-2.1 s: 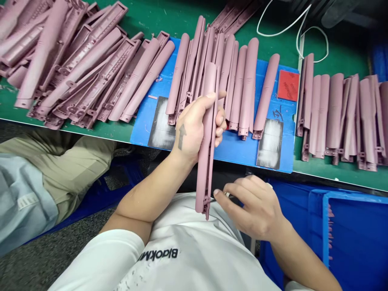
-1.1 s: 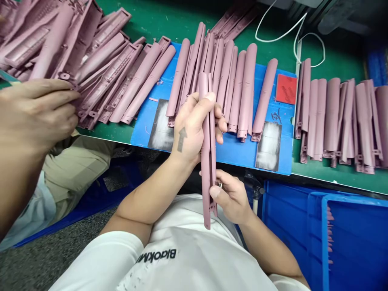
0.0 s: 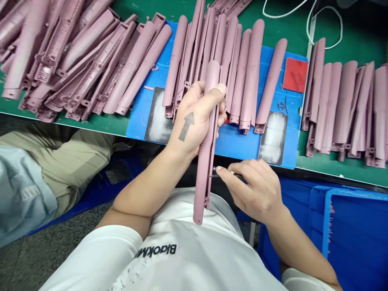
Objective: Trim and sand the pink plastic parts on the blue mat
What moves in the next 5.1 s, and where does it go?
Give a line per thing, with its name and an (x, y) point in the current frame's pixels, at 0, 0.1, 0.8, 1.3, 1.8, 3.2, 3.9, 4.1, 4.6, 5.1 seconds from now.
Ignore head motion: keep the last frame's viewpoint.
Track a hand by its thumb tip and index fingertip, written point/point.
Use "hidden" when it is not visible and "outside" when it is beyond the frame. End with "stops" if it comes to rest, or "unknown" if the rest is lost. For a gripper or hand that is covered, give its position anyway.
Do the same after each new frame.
pink hinged plastic shell: (207, 141) (206, 141) (200, 134) (205, 135) (280, 73) (266, 88) stops
pink hinged plastic shell: hidden hidden hidden hidden hidden (213, 131) (212, 135) (211, 139) (211, 144) (210, 142)
small black trimming knife: (226, 171) (226, 178) (232, 208) (219, 185) (269, 119) (231, 185) (231, 185) (238, 167) (227, 147) (232, 164)
left hand: (230, 77)/(216, 97) (232, 67)/(215, 97) (206, 52)/(207, 84) (198, 45)/(216, 74) (241, 129)/(255, 114) (214, 53)/(234, 71) (225, 67)/(234, 88) (219, 62)/(230, 99) (234, 84)/(232, 108) (229, 79)/(229, 104)
right hand: (231, 175)/(218, 170) (231, 180)/(217, 176) (223, 209)/(216, 202) (200, 196)/(203, 186) (258, 118)/(264, 127) (214, 182)/(209, 182) (215, 184)/(210, 180) (240, 168)/(232, 164) (235, 150)/(225, 146) (229, 164)/(217, 164)

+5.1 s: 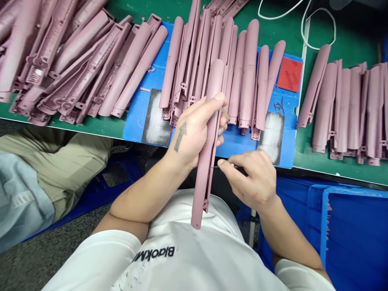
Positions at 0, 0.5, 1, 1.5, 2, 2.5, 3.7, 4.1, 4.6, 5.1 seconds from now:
pink hinged plastic shell: (207, 144) (204, 138) (194, 128) (197, 127) (194, 123) (192, 119) (211, 135) (201, 127) (195, 140) (202, 138)
small black trimming knife: (230, 165) (225, 190) (217, 196) (220, 181) (219, 177) (224, 181) (229, 177) (228, 182) (215, 179) (224, 178)
left hand: (225, 81)/(226, 105) (222, 77)/(223, 100) (181, 52)/(208, 80) (179, 46)/(219, 79) (181, 56)/(210, 76) (176, 47)/(200, 71) (223, 105)/(215, 82) (202, 64)/(206, 79) (181, 26)/(200, 84) (200, 66)/(207, 68)
right hand: (227, 165)/(215, 165) (220, 188)/(213, 194) (222, 198)/(214, 197) (201, 190)/(202, 181) (198, 184)/(202, 173) (204, 177)/(211, 172) (215, 176)/(213, 177) (209, 176)/(215, 177) (199, 185)/(202, 181) (203, 180)/(211, 180)

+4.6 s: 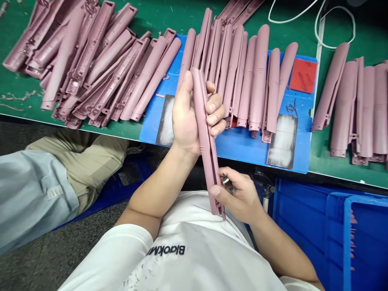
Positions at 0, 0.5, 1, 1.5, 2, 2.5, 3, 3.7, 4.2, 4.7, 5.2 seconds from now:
pink hinged plastic shell: (207, 142) (214, 140) (214, 142) (217, 142) (219, 142) (219, 141) (219, 138) (218, 142) (242, 130) (286, 113) (269, 123)
small black trimming knife: (226, 180) (235, 180) (234, 181) (236, 169) (233, 162) (227, 175) (226, 195) (238, 199) (245, 186) (263, 172) (257, 175)
left hand: (199, 40)/(213, 89) (213, 73)/(219, 74) (219, 82)/(224, 77) (231, 91)/(230, 74) (235, 94)/(235, 79) (234, 92)/(234, 78) (236, 93)/(229, 70) (237, 86)/(231, 72) (251, 119)/(248, 101) (241, 189)/(243, 172) (220, 162)/(228, 157)
right hand: (210, 186)/(213, 182) (214, 182)/(221, 182) (214, 185)/(223, 185) (238, 173)/(230, 167) (235, 166)/(228, 161) (229, 180)/(224, 177) (225, 198)/(224, 195) (221, 202)/(226, 191) (226, 177)/(231, 184) (251, 164)/(246, 168) (241, 168)/(239, 171)

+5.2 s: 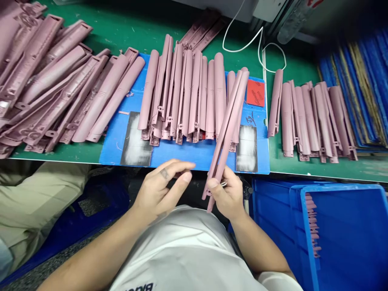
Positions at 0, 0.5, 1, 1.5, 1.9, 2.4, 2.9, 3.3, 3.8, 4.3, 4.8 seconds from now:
pink hinged plastic shell: (227, 136) (210, 147) (210, 149) (211, 152) (217, 96) stops
pink hinged plastic shell: hidden hidden hidden hidden hidden (305, 114) (224, 136) (200, 136) (196, 133) (168, 135) (170, 138)
small black trimming knife: (223, 184) (213, 199) (214, 200) (213, 198) (220, 124) (290, 142) (256, 203) (232, 196) (225, 199) (199, 230) (203, 231)
left hand: (188, 177)/(195, 170) (206, 151)/(217, 145) (203, 151)/(217, 145) (208, 159)/(217, 148) (198, 160)/(209, 147) (220, 144)/(227, 128) (246, 114)/(238, 112) (227, 116)/(217, 114) (202, 114)/(206, 110) (125, 76)/(172, 113) (134, 84)/(173, 115)
right hand: (207, 180)/(209, 181) (191, 199)/(204, 199) (195, 198)/(203, 201) (194, 198)/(204, 202) (210, 124)/(224, 136) (287, 144)/(293, 145) (234, 193)/(226, 194) (211, 189)/(204, 193) (200, 190)/(206, 188) (186, 203)/(188, 189) (181, 221)/(188, 198)

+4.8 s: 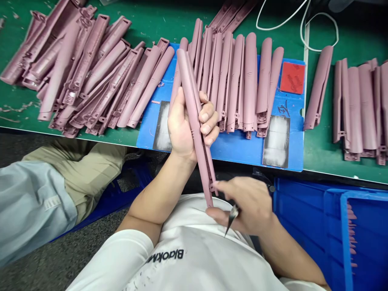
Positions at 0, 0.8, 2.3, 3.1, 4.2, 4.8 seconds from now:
pink hinged plastic shell: (196, 127) (204, 129) (249, 71) stops
pink hinged plastic shell: (318, 87) (318, 87) (321, 95) (227, 109) (197, 121) (198, 121)
small black trimming knife: (232, 217) (224, 169) (332, 123) (259, 176) (234, 182) (235, 184)
left hand: (174, 68)/(207, 100) (177, 75)/(212, 109) (264, 114)/(260, 111) (261, 91)/(243, 98) (157, 30)/(209, 96) (166, 30)/(208, 92)
right hand: (210, 205)/(216, 184) (226, 169)/(215, 171) (312, 115)/(318, 131) (236, 166)/(238, 170) (213, 174)/(212, 178) (213, 176)/(209, 180)

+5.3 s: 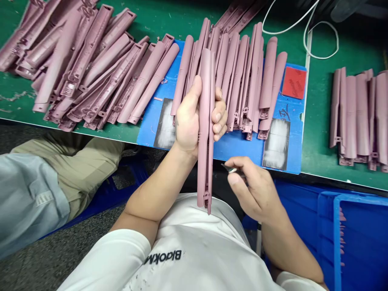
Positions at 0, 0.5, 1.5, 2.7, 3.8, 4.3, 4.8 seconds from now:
pink hinged plastic shell: (206, 129) (210, 133) (203, 125) (198, 123) (262, 74) (262, 74) hidden
pink hinged plastic shell: hidden hidden hidden hidden outside (383, 121) (378, 125)
small black trimming knife: (231, 170) (225, 151) (217, 217) (235, 191) outside outside outside
left hand: (200, 45)/(221, 98) (213, 55)/(227, 103) (194, 55)/(218, 90) (179, 48)/(207, 83) (262, 160)/(279, 159) (264, 161)/(279, 162) (264, 164)/(282, 163)
right hand: (227, 174)/(223, 167) (235, 154)/(224, 149) (222, 215)/(213, 212) (217, 185)/(221, 193) outside/(386, 117) (368, 125)/(379, 127) (384, 115)/(364, 126)

